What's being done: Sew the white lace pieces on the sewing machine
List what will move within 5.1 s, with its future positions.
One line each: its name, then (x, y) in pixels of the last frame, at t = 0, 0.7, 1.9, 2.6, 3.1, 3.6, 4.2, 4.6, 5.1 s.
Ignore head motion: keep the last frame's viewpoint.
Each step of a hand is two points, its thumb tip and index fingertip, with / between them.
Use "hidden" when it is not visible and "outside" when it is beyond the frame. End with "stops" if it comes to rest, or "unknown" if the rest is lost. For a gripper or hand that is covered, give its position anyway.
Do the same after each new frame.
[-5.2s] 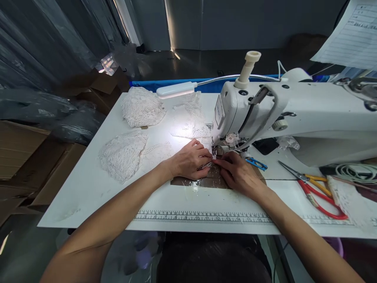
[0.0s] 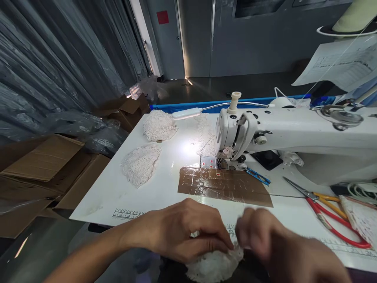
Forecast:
white lace piece: (215, 262) (201, 183) (199, 182) (206, 172) (209, 174) (210, 172) (207, 172) (207, 175) (209, 175)
left hand: (229, 253)/(242, 264) (198, 168)/(202, 165) (208, 168)/(207, 171) (209, 186)/(205, 189) (213, 184)/(212, 183) (213, 184)/(215, 184) (213, 187)/(214, 186) (212, 181)/(213, 173) (213, 183)/(215, 171)
right hand: (246, 278)/(231, 255) (227, 174)/(222, 169) (206, 183)/(209, 185) (221, 177)/(213, 169) (233, 177)/(223, 173) (229, 193)/(216, 188) (229, 190)/(216, 183) stops

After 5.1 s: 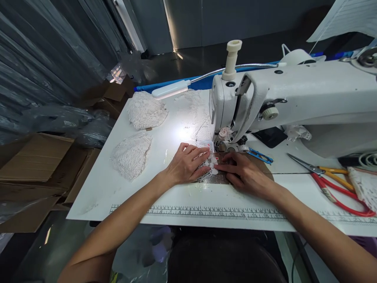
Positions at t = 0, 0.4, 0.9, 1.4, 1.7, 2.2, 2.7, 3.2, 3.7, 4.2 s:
white lace piece: (205, 162) (206, 161) (206, 161) (207, 159) (207, 158) (206, 155) (206, 155) (206, 155) (206, 152) (206, 149)
left hand: (210, 169)/(212, 157) (211, 169)/(212, 158) (210, 163)/(213, 157) (210, 159)/(215, 153) stops
right hand: (227, 173)/(214, 170) (227, 174)/(215, 170) (227, 173)/(214, 168) (226, 169)/(214, 163) (225, 169)/(214, 163) (225, 171)/(213, 164) (225, 171)/(213, 163) (225, 171)/(214, 164) (225, 170)/(213, 163) (226, 167)/(213, 159)

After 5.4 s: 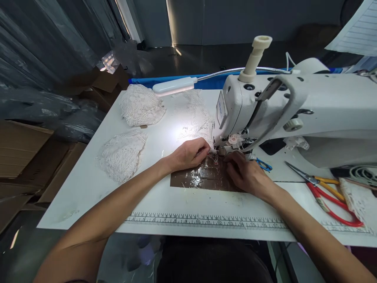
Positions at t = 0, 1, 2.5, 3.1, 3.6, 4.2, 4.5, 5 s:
left hand: (210, 151)/(210, 153) (213, 163)/(214, 163) (211, 155)/(211, 143) (213, 154)/(212, 143) (211, 165)/(212, 162) (212, 161)/(214, 161) (212, 160)/(212, 161) (210, 162)/(210, 164)
right hand: (229, 165)/(223, 163) (237, 165)/(225, 164) (219, 155)/(224, 158) (218, 159)/(221, 160) (240, 158)/(235, 156) (229, 164)/(219, 156) (229, 164)/(218, 158) (227, 167)/(216, 159)

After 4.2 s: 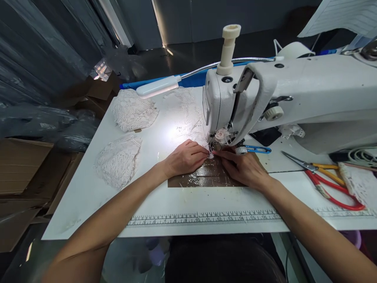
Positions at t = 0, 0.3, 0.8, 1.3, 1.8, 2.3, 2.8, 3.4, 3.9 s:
left hand: (207, 159)/(209, 158) (207, 158)/(208, 159) (205, 159)/(206, 161) (205, 161)/(209, 160) (205, 161)/(207, 161) (205, 164)/(209, 161) (204, 166)/(208, 159) (204, 165)/(208, 152) (205, 165)/(206, 151)
right hand: (224, 159)/(214, 153) (224, 160)/(213, 154) (222, 163)/(211, 156) (227, 161)/(215, 154) (222, 163)/(211, 160) (221, 165)/(210, 159) (218, 164)/(209, 156) (224, 156)/(219, 153) (230, 156)/(228, 155)

